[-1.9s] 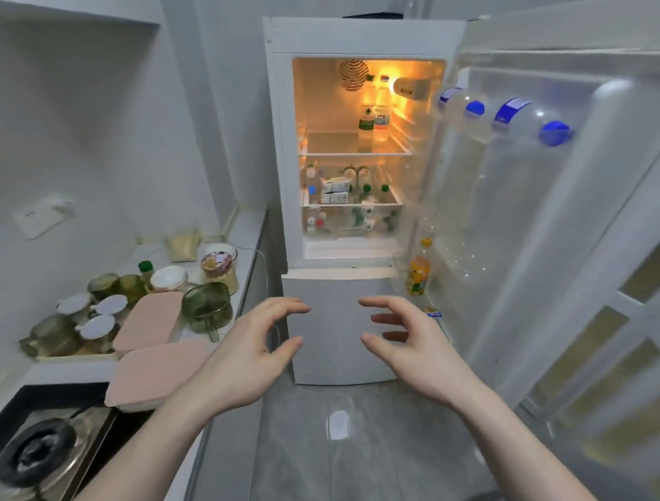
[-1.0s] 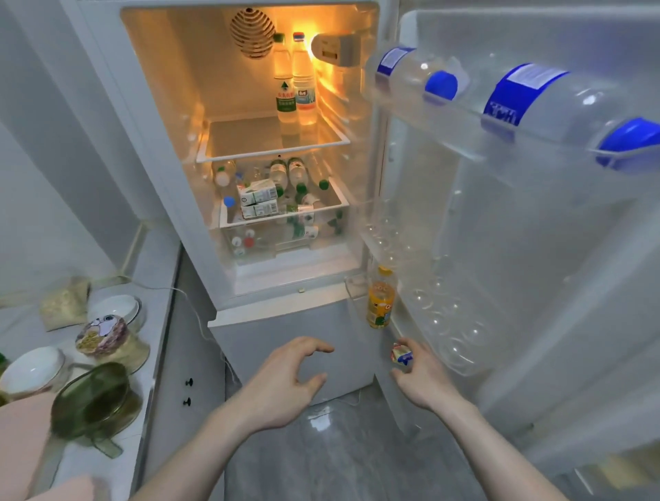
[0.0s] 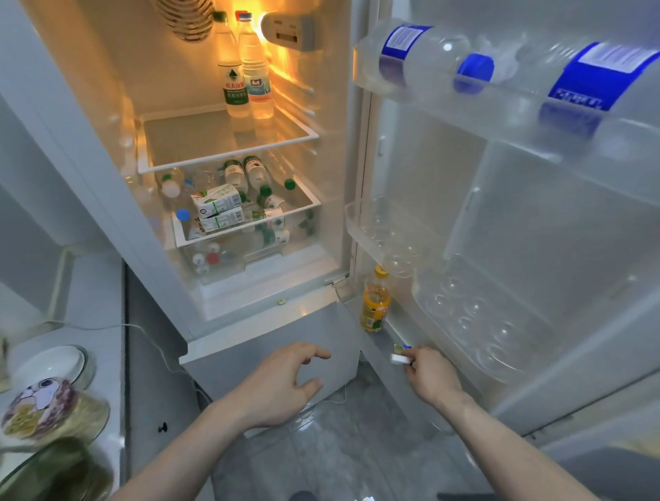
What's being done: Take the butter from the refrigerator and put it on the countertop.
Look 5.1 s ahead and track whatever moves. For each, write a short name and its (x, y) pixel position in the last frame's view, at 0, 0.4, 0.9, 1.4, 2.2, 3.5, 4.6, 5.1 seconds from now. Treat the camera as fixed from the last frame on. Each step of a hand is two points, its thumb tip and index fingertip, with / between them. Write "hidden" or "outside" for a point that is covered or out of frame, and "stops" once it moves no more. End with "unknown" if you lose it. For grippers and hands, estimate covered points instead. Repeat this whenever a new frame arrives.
small foil-topped butter pack: (401, 358) (358, 361) (312, 360) (295, 364) (247, 413) hidden hidden hidden
small foil-topped butter pack: hidden (399, 355) (399, 355) (401, 363) (309, 379) hidden hidden hidden
left hand: (322, 375)/(331, 351) (336, 356)/(336, 344) (303, 366)/(303, 358) (286, 370)/(287, 361) (244, 420)/(240, 413) unknown
right hand: (407, 363)/(398, 358) (363, 368)/(348, 354) (374, 359)/(373, 329) (398, 365)/(396, 359) (314, 386)/(309, 383) unknown

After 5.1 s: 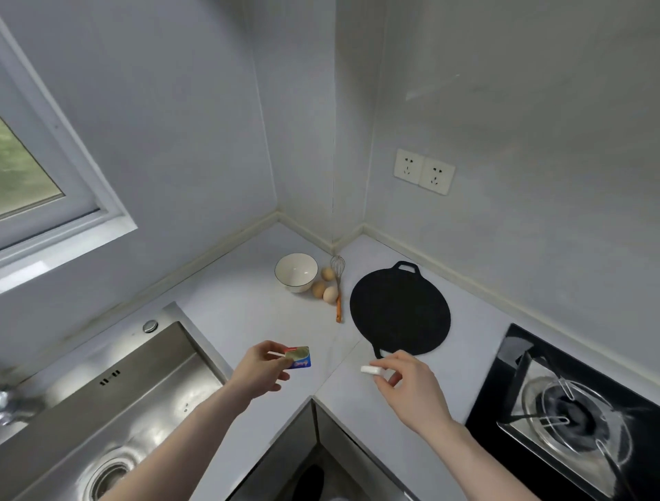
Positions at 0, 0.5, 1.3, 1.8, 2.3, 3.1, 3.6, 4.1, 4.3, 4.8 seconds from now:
small foil-topped butter pack: (298, 357) (302, 338) (301, 336) (300, 337) (300, 337) hidden hidden hidden hidden hidden
small foil-topped butter pack: (371, 370) (347, 350) (333, 341) (334, 343) (334, 343) hidden hidden hidden hidden hidden
left hand: (290, 357)/(288, 354) (299, 334)/(294, 335) (285, 333)/(288, 327) (305, 342)/(311, 335) (441, 439)/(456, 436) unknown
right hand: (373, 374)/(368, 365) (351, 350)/(344, 344) (333, 354)/(331, 339) (344, 380)/(350, 356) outside/(506, 470) unknown

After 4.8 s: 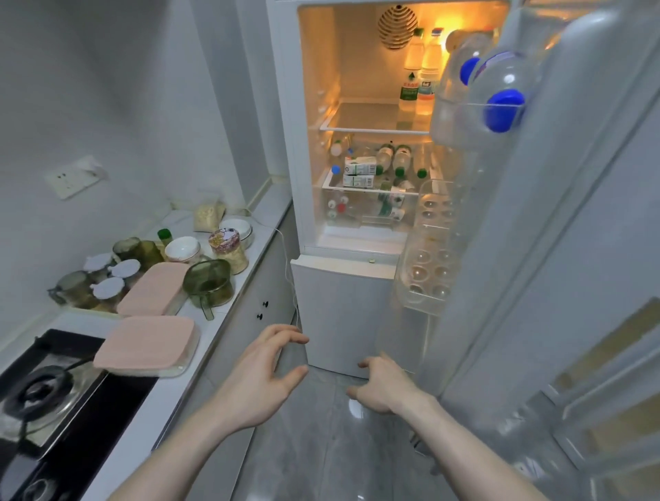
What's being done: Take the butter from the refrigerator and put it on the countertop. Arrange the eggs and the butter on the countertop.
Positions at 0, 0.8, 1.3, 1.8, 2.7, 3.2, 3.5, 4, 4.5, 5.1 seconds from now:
white upper refrigerator door: (490, 212) (355, 158) (297, 122) (339, 99) (367, 113) (329, 144) (329, 144) hidden hidden hidden
left hand: (306, 365)/(309, 342) (269, 257)/(274, 223) (250, 231)/(247, 177) (264, 188)/(254, 142) (287, 193)/(287, 152) (217, 281)/(216, 249) (97, 430)/(71, 389) outside unknown
right hand: (349, 385)/(361, 359) (264, 354)/(259, 332) (280, 279)/(278, 267) (323, 206)/(322, 188) (342, 189)/(338, 167) (275, 233)/(261, 212) (179, 319)/(147, 300) outside unknown

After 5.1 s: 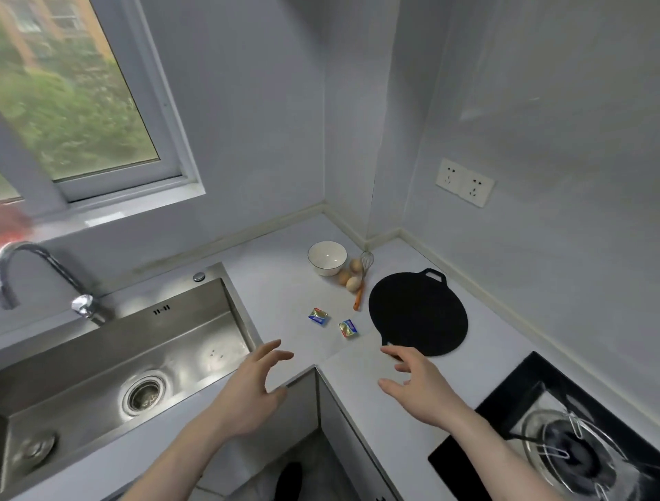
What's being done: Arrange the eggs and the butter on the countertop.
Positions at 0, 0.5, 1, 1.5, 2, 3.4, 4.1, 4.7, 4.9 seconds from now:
brown egg: hidden hidden hidden (306, 236) (306, 236) (315, 278) (371, 288) (399, 290) (439, 306)
pale egg: (354, 283) (354, 283) (354, 283) (354, 283) (353, 284) (416, 327) (420, 328) (429, 321) (480, 337)
left hand: (283, 387)/(296, 355) (306, 304)/(319, 289) (322, 298)/(330, 281) (312, 278)/(316, 264) (292, 260)/(295, 252) (319, 287)/(322, 275) (373, 295)/(379, 280) (401, 297)/(408, 281) (440, 310)/(442, 297)
right hand: (381, 379)/(381, 346) (371, 320)/(380, 302) (358, 301)/(366, 285) (349, 294)/(356, 280) (344, 287)/(350, 271) (404, 317)/(413, 318) (410, 320)/(418, 321) (423, 314)/(431, 314) (470, 330)/(481, 331)

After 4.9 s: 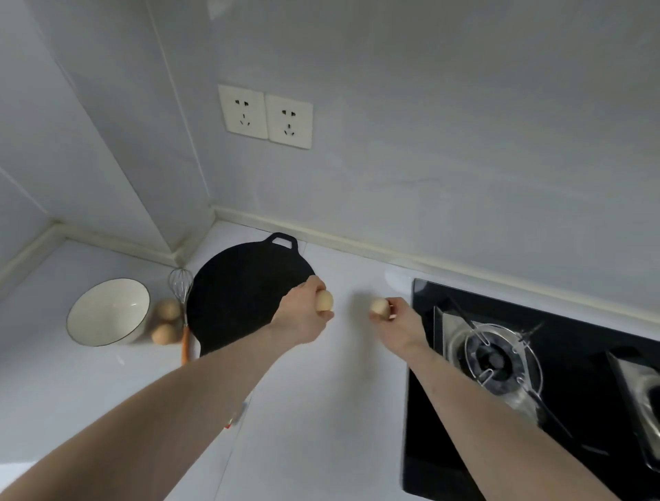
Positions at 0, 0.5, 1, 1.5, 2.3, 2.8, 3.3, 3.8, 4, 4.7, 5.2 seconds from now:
brown egg: (324, 302) (380, 284) (390, 271) (387, 271) stops
pale egg: (379, 308) (412, 283) (406, 272) stops
brown egg: (164, 334) (164, 334) (164, 334) (164, 334) (164, 334) (155, 400) (153, 391) (152, 388) (152, 380) (342, 292) (364, 275)
brown egg: (168, 310) (168, 310) (168, 310) (168, 310) (168, 310) (168, 310) (165, 314) (171, 332) (206, 326) (391, 302) (391, 293)
left hand: (331, 311)/(324, 291) (383, 290)/(375, 275) (396, 276)/(383, 261) (382, 275)/(376, 266) (332, 301)/(346, 295) (152, 403)/(155, 384) (148, 395)/(151, 376) (151, 389)/(144, 381) (156, 375)/(146, 374) (340, 291)/(332, 288) (364, 277)/(354, 270)
right hand: (372, 312)/(382, 305) (408, 287)/(414, 282) (404, 271)/(405, 270) (408, 275)/(418, 265) (384, 300)/(383, 279) (226, 345)/(221, 319) (163, 327)/(164, 299) (162, 342)/(167, 320) (194, 338)/(201, 311) (381, 305)/(391, 289) (388, 297)/(391, 287)

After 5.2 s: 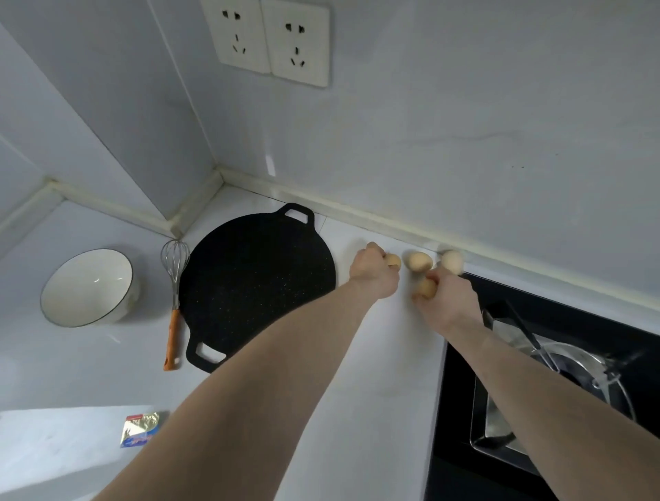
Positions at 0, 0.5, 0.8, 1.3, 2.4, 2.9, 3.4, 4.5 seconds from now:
small foil-topped butter pack: hidden hidden hidden hidden (141, 430) (158, 458) (305, 368) (376, 315)
small foil-topped butter pack: (140, 429) (140, 429) (140, 429) (140, 429) (156, 450) (210, 495) (378, 402) (425, 328)
brown egg: (425, 288) (430, 279) (431, 280) (431, 281) (437, 281) stops
left hand: (392, 266)/(380, 255) (395, 258)/(389, 248) (392, 262)/(383, 245) (380, 270)/(374, 243) (113, 473)/(129, 414) (147, 480)/(153, 445) (302, 382)/(300, 352) (364, 343)/(375, 307)
right hand: (421, 294)/(426, 281) (435, 281)/(433, 271) (434, 285)/(435, 270) (432, 289)/(439, 271) (187, 445)/(206, 406) (244, 471)/(255, 447) (386, 394)/(392, 378) (428, 353)/(423, 321)

